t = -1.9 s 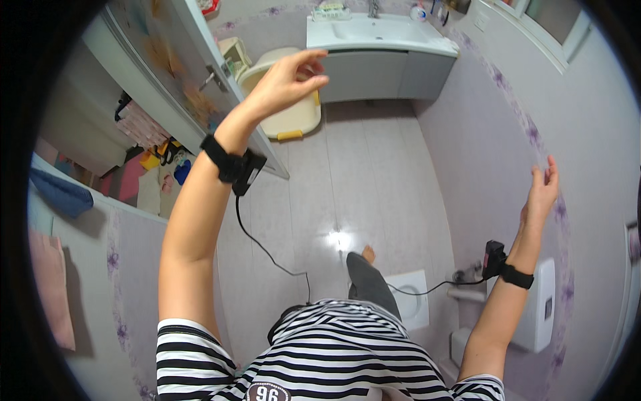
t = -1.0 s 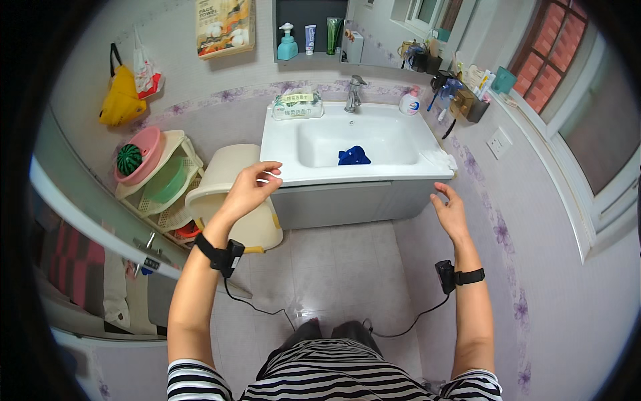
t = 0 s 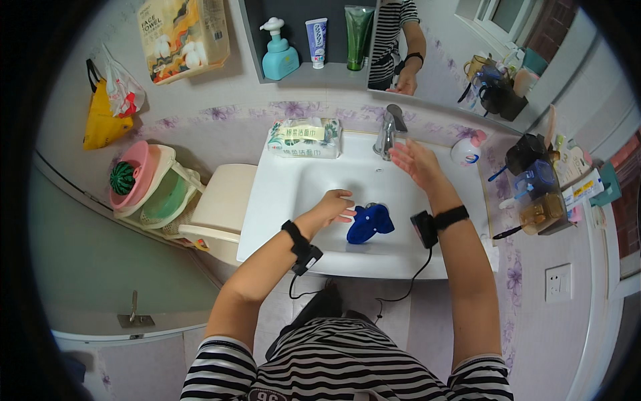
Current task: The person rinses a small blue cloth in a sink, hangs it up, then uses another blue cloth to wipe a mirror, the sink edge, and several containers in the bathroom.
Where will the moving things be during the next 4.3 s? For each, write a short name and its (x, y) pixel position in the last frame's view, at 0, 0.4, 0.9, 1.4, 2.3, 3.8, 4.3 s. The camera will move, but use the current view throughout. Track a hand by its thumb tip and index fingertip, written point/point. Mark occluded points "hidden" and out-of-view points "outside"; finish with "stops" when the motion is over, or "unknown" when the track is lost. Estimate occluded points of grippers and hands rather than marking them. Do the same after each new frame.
small blue cloth: (370, 223) (370, 222) (376, 217) (376, 195) (386, 189) (388, 179) (387, 187)
left hand: (354, 205)/(351, 197) (361, 229)/(358, 227) (375, 211)/(370, 212) (372, 173)/(381, 180) (387, 177)/(386, 171) (370, 181)/(364, 181) (373, 164)/(383, 170)
right hand: (408, 141)/(402, 141) (407, 131)/(399, 134) (401, 131)/(400, 135) (398, 126)/(396, 128) (378, 193)/(377, 195) (401, 174)/(404, 168) (387, 174)/(389, 170)

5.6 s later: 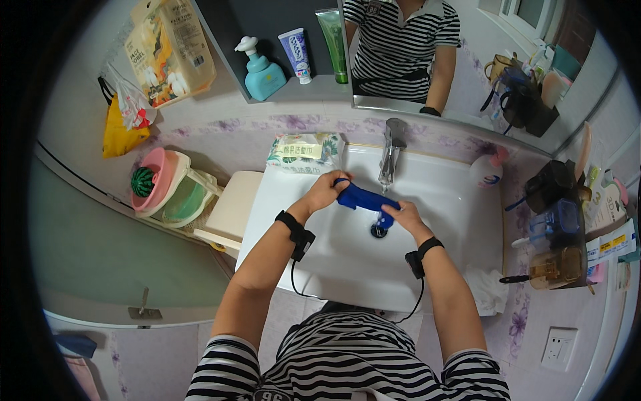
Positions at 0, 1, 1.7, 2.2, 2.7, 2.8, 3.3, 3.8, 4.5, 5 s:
small blue cloth: (367, 199) (370, 212) (367, 213) (360, 217) (372, 223) (373, 221) (386, 235) (386, 245) stops
left hand: (348, 184)/(351, 184) (371, 193)/(376, 203) (373, 206)/(370, 201) (360, 195)/(363, 193) (375, 201)/(378, 207) (375, 201)/(377, 204) (354, 198)/(361, 201) (349, 198)/(364, 193) (355, 216)/(367, 217) (377, 231)/(381, 229)
right hand: (382, 208)/(390, 210) (388, 198)/(390, 197) (375, 232)/(382, 229) (368, 211)/(373, 199) (383, 194)/(385, 196) (388, 196)/(394, 200) (414, 193)/(413, 199) (394, 218)/(396, 210) (376, 217)/(374, 215) (459, 284)/(464, 287)

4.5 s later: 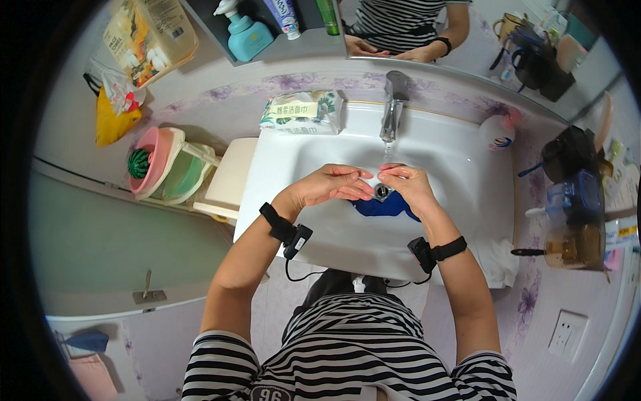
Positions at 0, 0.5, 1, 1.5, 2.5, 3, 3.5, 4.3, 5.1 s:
small blue cloth: (387, 208) (387, 208) (387, 208) (387, 208) (378, 198) (385, 172) (388, 169) (369, 169) (393, 176)
left hand: (358, 175)/(371, 177) (383, 193)/(387, 191) (402, 226)/(411, 218) (390, 208)/(398, 191) (342, 196)/(342, 187) (361, 169)/(371, 181) (379, 146)/(401, 158) (363, 149)/(379, 156) (386, 207)/(379, 204)
right hand: (381, 177)/(379, 175) (470, 254)/(474, 258) (435, 368)/(455, 360) (460, 337)/(469, 333) (391, 201)/(397, 195) (381, 154)/(390, 155) (383, 173)/(390, 168) (393, 180)/(384, 189) (380, 174)/(391, 182)

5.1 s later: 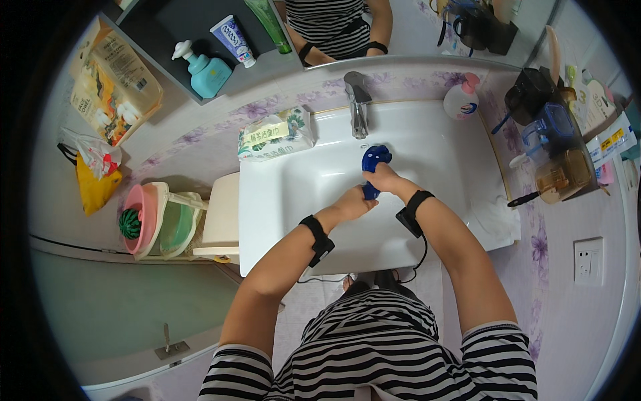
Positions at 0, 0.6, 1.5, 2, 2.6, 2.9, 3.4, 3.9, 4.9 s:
small blue cloth: (374, 170) (365, 189) (383, 197) (353, 202) (316, 218) (318, 220) (299, 219) (339, 227) (352, 366)
left hand: (375, 202)/(368, 201) (365, 183)/(368, 194) (369, 220)/(366, 208) (356, 208)/(358, 198) (333, 212)/(338, 208) (333, 213)/(337, 211) (311, 209)/(317, 208) (345, 215)/(350, 218) (332, 362)/(360, 360)
right hand: (361, 173)/(373, 177) (381, 151)/(373, 174) (383, 170)/(388, 161) (364, 158)/(369, 167) (340, 172)/(336, 165) (341, 177)/(340, 175) (426, 153)/(424, 151) (480, 314)/(482, 306) (401, 331)/(377, 298)

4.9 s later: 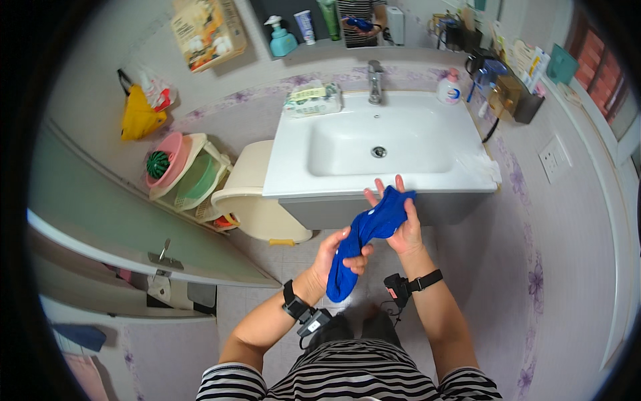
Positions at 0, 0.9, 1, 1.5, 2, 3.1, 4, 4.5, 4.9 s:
small blue cloth: (365, 233) (314, 270) (299, 282) (257, 347) outside outside outside hidden hidden
left hand: (346, 225)/(372, 232) (309, 284)/(307, 274) (290, 288)/(297, 282) (238, 353)/(247, 340) outside outside outside unknown
right hand: (409, 199)/(388, 181) (296, 233)/(311, 233) (282, 237)/(292, 242) (246, 296)/(237, 312) outside outside unknown

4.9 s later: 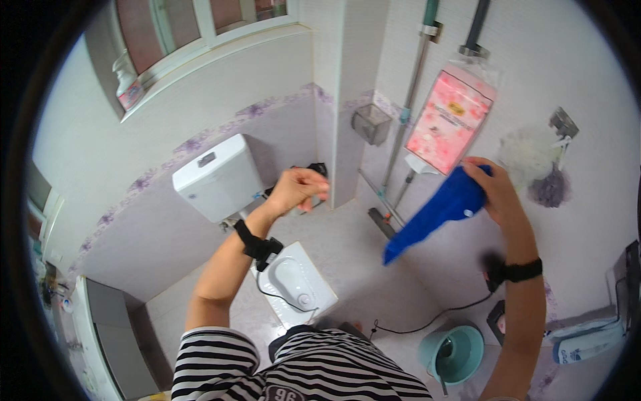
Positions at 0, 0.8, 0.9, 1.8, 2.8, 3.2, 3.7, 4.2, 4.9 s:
small blue cloth: (443, 209) (398, 181) (401, 180) (461, 52) (434, 88) stops
left hand: (322, 193)/(324, 184) (415, 151)/(412, 152) (418, 143)/(416, 150) outside (420, 51)/(425, 40) (348, 87)/(352, 89) (260, 163)/(264, 165) (239, 275)/(242, 278) (256, 263)/(266, 257)
right hand: (466, 167)/(462, 162) (452, 157)/(438, 132) (457, 165)/(444, 145) outside (462, 15)/(446, 0) (385, 70)/(366, 57) (282, 128)/(268, 136) (295, 201)/(290, 202) (266, 257)/(260, 257)

